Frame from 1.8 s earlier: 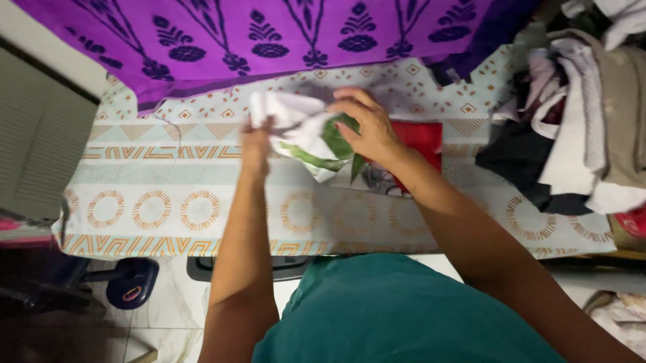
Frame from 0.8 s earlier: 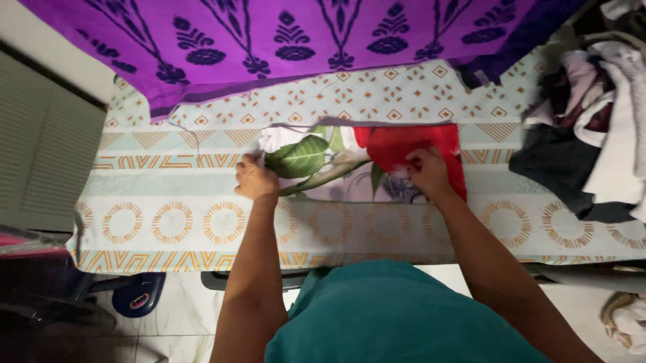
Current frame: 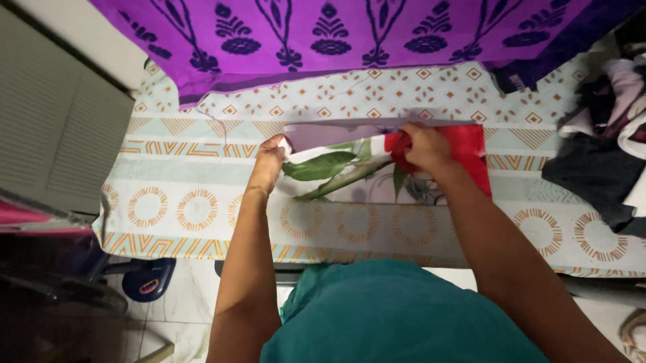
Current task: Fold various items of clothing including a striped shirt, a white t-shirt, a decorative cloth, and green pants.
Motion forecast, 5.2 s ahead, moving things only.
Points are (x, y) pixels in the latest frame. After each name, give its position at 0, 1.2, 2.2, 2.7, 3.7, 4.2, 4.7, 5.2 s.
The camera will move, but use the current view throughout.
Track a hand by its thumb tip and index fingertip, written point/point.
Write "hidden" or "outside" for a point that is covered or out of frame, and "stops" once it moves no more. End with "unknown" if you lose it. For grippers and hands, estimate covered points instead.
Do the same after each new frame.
white cloth with red rose and green leaf print: (382, 166) (338, 110) (334, 144) (340, 141) (335, 136) (337, 120) (355, 136) (348, 147)
left hand: (283, 150)/(286, 139) (280, 123)/(260, 104) (366, 245)/(363, 192) (333, 187)/(338, 158) (370, 214)/(350, 158) (306, 190)/(310, 188) (306, 169)/(308, 162) (293, 168)/(282, 155)
right hand: (408, 152)/(402, 128) (351, 191)/(342, 185) (411, 142)/(423, 142) (434, 138)/(440, 140) (404, 165)/(392, 146) (408, 149)/(408, 150) (433, 154)/(444, 156) (424, 156)/(430, 160)

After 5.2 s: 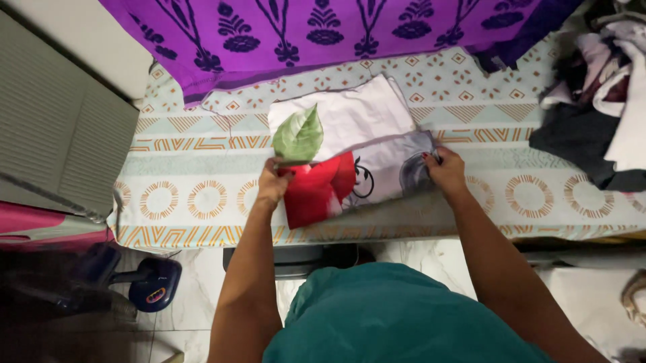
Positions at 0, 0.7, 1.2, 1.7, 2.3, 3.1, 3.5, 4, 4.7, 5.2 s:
white cloth with red rose and green leaf print: (348, 149) (346, 146) (340, 144) (341, 160) (339, 162) (353, 173) (356, 180) (358, 184) (364, 180) (406, 183)
left hand: (294, 173)/(282, 161) (346, 186)/(346, 163) (301, 178)/(288, 156) (279, 145)/(257, 141) (279, 135)/(278, 130) (287, 200)/(291, 192) (327, 184)/(329, 172) (315, 185)/(305, 160) (314, 181)/(281, 165) (342, 166)/(336, 144)
right hand: (425, 155)/(431, 159) (344, 181)/(349, 153) (398, 163)/(411, 137) (387, 124)/(402, 110) (389, 122)/(394, 116) (416, 164)/(417, 140) (390, 162)/(392, 150) (399, 164)/(413, 138) (407, 167)/(439, 142) (445, 177)/(465, 159)

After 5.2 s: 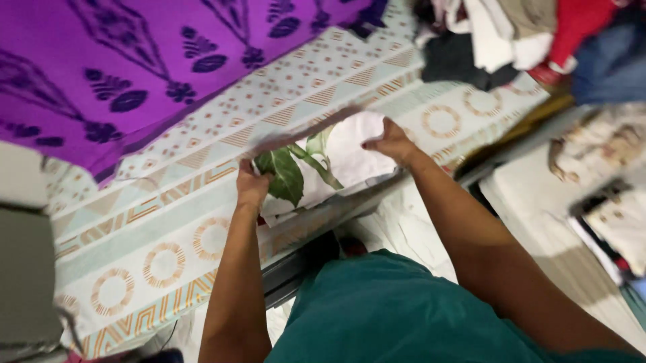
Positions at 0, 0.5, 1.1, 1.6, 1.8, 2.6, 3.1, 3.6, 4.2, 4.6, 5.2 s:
white cloth with red rose and green leaf print: (323, 164) (422, 148) (596, 171) (634, 191) outside outside outside outside hidden hidden hidden
left hand: (274, 174)/(259, 157) (355, 140)/(348, 115) (521, 153)/(528, 126) (572, 158)/(589, 139) (590, 174)/(612, 157) (629, 256)/(640, 241) outside outside outside (642, 133)/(630, 103) (579, 76)/(570, 49)
right hand: (363, 145)/(374, 123) (468, 144)/(487, 123) (645, 187)/outside outside outside outside outside outside outside outside (621, 35)/(629, 15)

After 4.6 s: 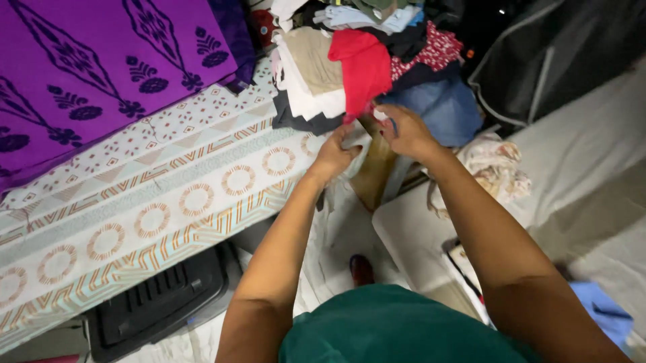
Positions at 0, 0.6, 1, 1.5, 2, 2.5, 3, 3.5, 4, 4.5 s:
olive green pants: (376, 6) (376, 6) (376, 6) outside (266, 17) (262, 48) (188, 93) (124, 174) (110, 180) (101, 185)
left hand: (359, 149)/(352, 127) (309, 104)/(306, 86) (298, 101)/(300, 86) (274, 74)/(291, 79) (211, 75)/(248, 60) (229, 108)/(232, 99) (155, 143)/(161, 131) (89, 206)/(96, 195) (102, 227)/(99, 210) (82, 226)/(80, 210)
right hand: (384, 129)/(379, 107) (330, 77)/(326, 63) (317, 52)/(333, 44) (312, 38)/(312, 30) (267, 120)/(263, 109) (291, 136)/(295, 154) (249, 117)/(268, 102) (196, 198)/(223, 173) (177, 219)/(150, 194) (175, 159)/(176, 162)

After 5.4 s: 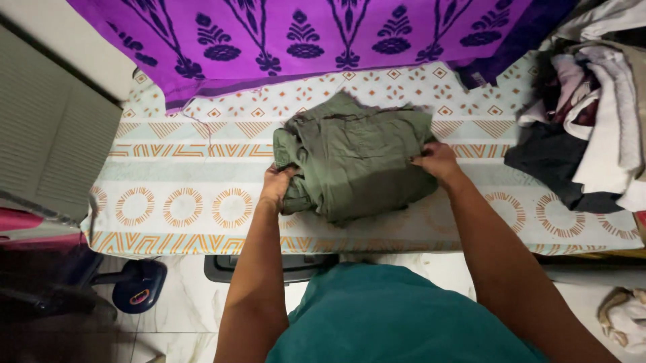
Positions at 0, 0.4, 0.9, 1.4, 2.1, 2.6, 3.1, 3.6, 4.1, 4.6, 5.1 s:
olive green pants: (355, 161) (365, 148) (368, 153) (368, 155) (379, 160) (377, 155) (377, 155) (364, 163) (380, 146) (374, 153) (383, 147)
left hand: (296, 167)/(294, 159) (273, 171)/(270, 161) (283, 164)/(282, 161) (285, 170)/(288, 163) (299, 170)/(296, 157) (297, 162)/(291, 157) (278, 153)/(274, 156) (284, 163)/(281, 158) (261, 150)/(258, 152) (280, 149)/(276, 144) (289, 159)/(280, 130)
right hand: (412, 161)/(421, 154) (459, 152)/(460, 151) (435, 143)/(460, 125) (377, 154)/(377, 140) (396, 148)/(410, 131) (384, 139)/(385, 126) (402, 160)/(415, 144) (447, 164)/(468, 153) (492, 161)/(508, 154) (427, 155)/(421, 135) (487, 155)/(492, 144)

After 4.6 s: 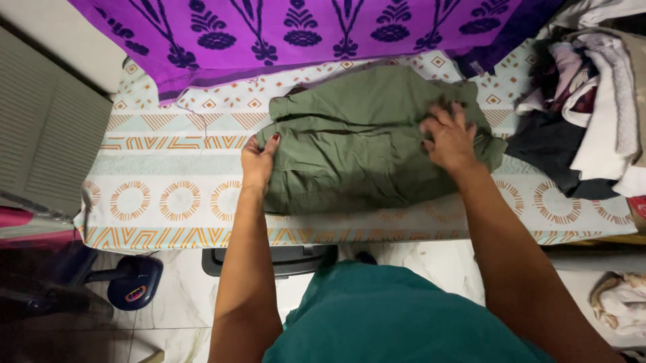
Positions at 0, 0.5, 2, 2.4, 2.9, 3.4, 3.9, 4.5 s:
olive green pants: (376, 143) (384, 136) (390, 141) (389, 149) (391, 145) (395, 142) (392, 148) (363, 145)
left hand: (278, 140)/(273, 134) (288, 149)/(278, 119) (292, 141)/(287, 131) (295, 153)/(287, 113) (344, 121)/(320, 86) (333, 140)/(308, 76) (307, 146)/(295, 128) (273, 149)/(260, 133)
right hand: (429, 144)/(424, 124) (491, 144)/(496, 133) (443, 98)/(432, 59) (376, 127)/(365, 79) (335, 135)/(335, 109) (337, 125)/(341, 106) (410, 108)/(397, 68) (388, 113)/(385, 104)

